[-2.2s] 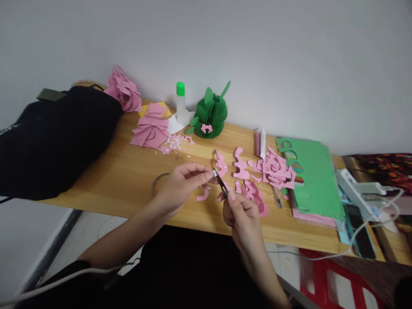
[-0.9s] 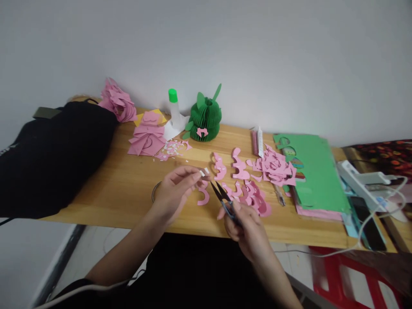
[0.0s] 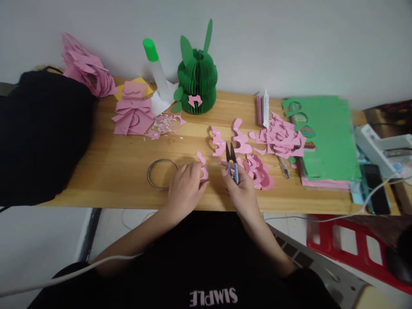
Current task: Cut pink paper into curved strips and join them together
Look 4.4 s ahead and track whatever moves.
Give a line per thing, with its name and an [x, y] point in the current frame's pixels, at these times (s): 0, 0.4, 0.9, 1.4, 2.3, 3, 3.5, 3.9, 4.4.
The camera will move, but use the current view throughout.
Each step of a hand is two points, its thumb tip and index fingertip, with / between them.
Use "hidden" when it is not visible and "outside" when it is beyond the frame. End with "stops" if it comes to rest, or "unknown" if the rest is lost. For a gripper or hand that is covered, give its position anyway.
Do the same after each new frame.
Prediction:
blue-handled thread snips: [229, 165] [232, 166] [225, 166] [240, 167] [215, 135] [213, 142] [203, 158] [203, 159] [200, 157]
pink 3-shaped paper strip: [203, 167] [201, 159] [199, 161] [194, 155] [175, 167] [153, 160] [176, 178] [184, 182] [191, 168]
wavy pink paper strip: hidden hidden [223, 142] [223, 142] [209, 145] [213, 141] [216, 139] stops
left hand: [202, 180]/[204, 170] [196, 177]/[202, 171] [182, 172]/[183, 158] [184, 172]/[196, 160] [175, 172]/[164, 157] [175, 167]/[168, 153] [184, 175]/[180, 163] [181, 180]/[175, 168] [190, 188]/[199, 192]

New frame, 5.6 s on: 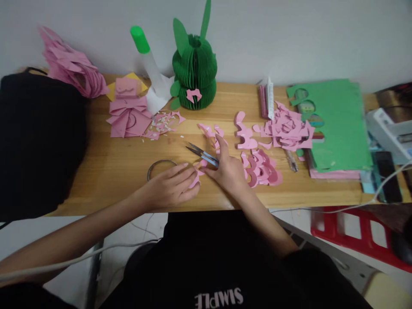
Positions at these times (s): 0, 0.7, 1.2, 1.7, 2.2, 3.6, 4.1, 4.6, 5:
blue-handled thread snips: [204, 155] [206, 154] [222, 160] [218, 161] [217, 160] [221, 161] [224, 160] [221, 161] [217, 169]
left hand: [191, 186]/[198, 187] [189, 188]/[197, 183] [199, 192]/[204, 185] [200, 193]/[204, 184] [202, 194]/[205, 184] [208, 207]/[206, 177] [206, 204]/[206, 170] [205, 201]/[206, 171] [204, 211]/[213, 183]
right hand: [205, 168]/[217, 135] [207, 166]/[218, 134] [214, 171]/[210, 168] [208, 172]/[206, 167] [208, 172]/[207, 167] [211, 172]/[208, 167] [212, 171]/[208, 167] [211, 171]/[212, 176] [215, 177]/[217, 182]

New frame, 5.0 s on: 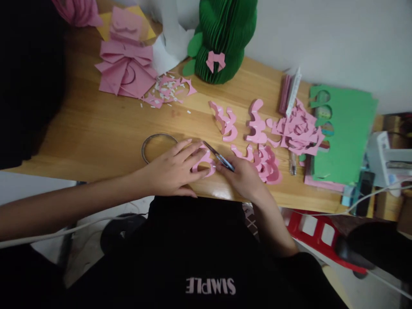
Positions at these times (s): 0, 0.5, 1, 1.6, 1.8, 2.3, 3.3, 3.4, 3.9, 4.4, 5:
blue-handled thread snips: [220, 157] [216, 157] [214, 154] [220, 154] [220, 154] [223, 152] [235, 146] [240, 145] [255, 133] [312, 127] [269, 156]
thin roll of white tape: [159, 150] [159, 150] [159, 150] [159, 150] [159, 150] [159, 150] [159, 150] [159, 150] [214, 167] [258, 167] [242, 175]
pink 3-shaped paper strip: [207, 164] [207, 163] [207, 163] [207, 159] [206, 158] [208, 160] [216, 161] [213, 166] stops
left hand: [198, 196]/[212, 170] [200, 195]/[210, 168] [199, 194]/[210, 167] [203, 194]/[208, 166] [201, 194]/[208, 166] [204, 191]/[209, 166] [206, 166]/[211, 158] [195, 161]/[197, 155] [202, 187]/[205, 182] [241, 193]/[276, 177] [244, 188]/[253, 144]
right hand: [216, 164]/[217, 170] [215, 163]/[218, 171] [214, 162]/[219, 171] [213, 165]/[215, 170] [213, 167]/[216, 168] [217, 164]/[217, 166] [226, 154]/[226, 163] [230, 153]/[230, 164] [243, 145]/[244, 172] [292, 132]/[274, 166] [288, 159]/[268, 182]

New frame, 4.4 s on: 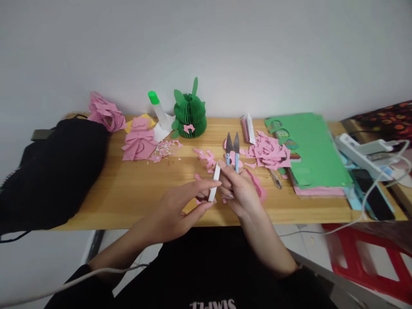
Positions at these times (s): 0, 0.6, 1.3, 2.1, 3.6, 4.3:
blue-handled thread snips: [232, 154] [222, 175] [214, 177] [211, 163] [211, 177] [211, 180]
thin roll of white tape: [214, 184] [200, 189] [194, 191] [163, 185] stops
small white tape piece: hidden hidden hidden [197, 177] [199, 167] [200, 170]
left hand: [209, 204]/[222, 187] [202, 197]/[205, 170] [197, 198]/[205, 169] [191, 182]/[200, 176] [199, 168]/[198, 169] [198, 171]/[197, 173]
right hand: [216, 160]/[230, 181] [228, 174]/[232, 194] [219, 177]/[233, 195] [197, 175]/[201, 179] [217, 182]/[217, 201] [217, 183]/[210, 200]

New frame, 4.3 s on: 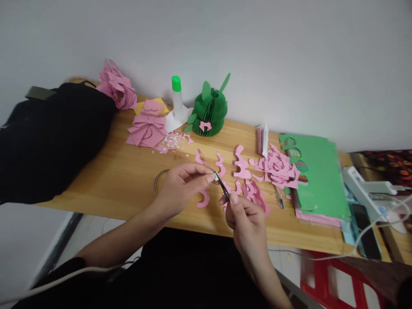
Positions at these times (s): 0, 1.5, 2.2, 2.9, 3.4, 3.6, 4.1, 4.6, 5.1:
blue-handled thread snips: [224, 189] [225, 180] [216, 173] [215, 173] [216, 173] [215, 174] [221, 175] [217, 180] [226, 177]
small white tape piece: [216, 177] [201, 174] hidden hidden hidden hidden hidden hidden [209, 179]
left hand: [214, 177]/[212, 179] [196, 192]/[199, 179] [197, 221]/[205, 195] [197, 220]/[203, 195] [198, 219]/[203, 195] [198, 218]/[202, 194] [201, 225]/[204, 190] [205, 223]/[205, 190] [194, 178]/[206, 182]
right hand: [231, 194]/[218, 209] [215, 189]/[219, 195] [208, 180]/[211, 186] [207, 180]/[207, 180] [208, 180]/[211, 185] [208, 181]/[206, 180] [211, 182]/[210, 178] [208, 186]/[206, 184] [216, 183]/[212, 185]

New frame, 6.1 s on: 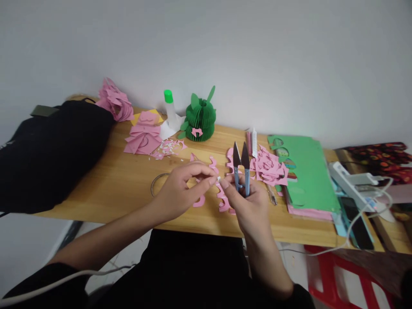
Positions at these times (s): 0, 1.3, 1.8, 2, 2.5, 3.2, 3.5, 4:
blue-handled thread snips: [241, 168] [250, 171] [238, 183] [228, 183] [224, 181] [224, 177] stops
small white tape piece: [218, 179] [224, 181] [216, 166] [216, 163] stops
left hand: [214, 178]/[217, 182] [219, 184]/[220, 190] [214, 171]/[210, 171] [214, 166]/[210, 167] [214, 167]/[211, 169] [214, 165]/[211, 166] [214, 165]/[210, 168] [213, 166]/[207, 168]
right hand: [221, 180]/[222, 185] [225, 183]/[225, 190] [250, 182]/[223, 198] [235, 188]/[220, 204] [231, 187]/[218, 203] [231, 182]/[220, 202] [230, 183]/[221, 204] [228, 185]/[215, 205]

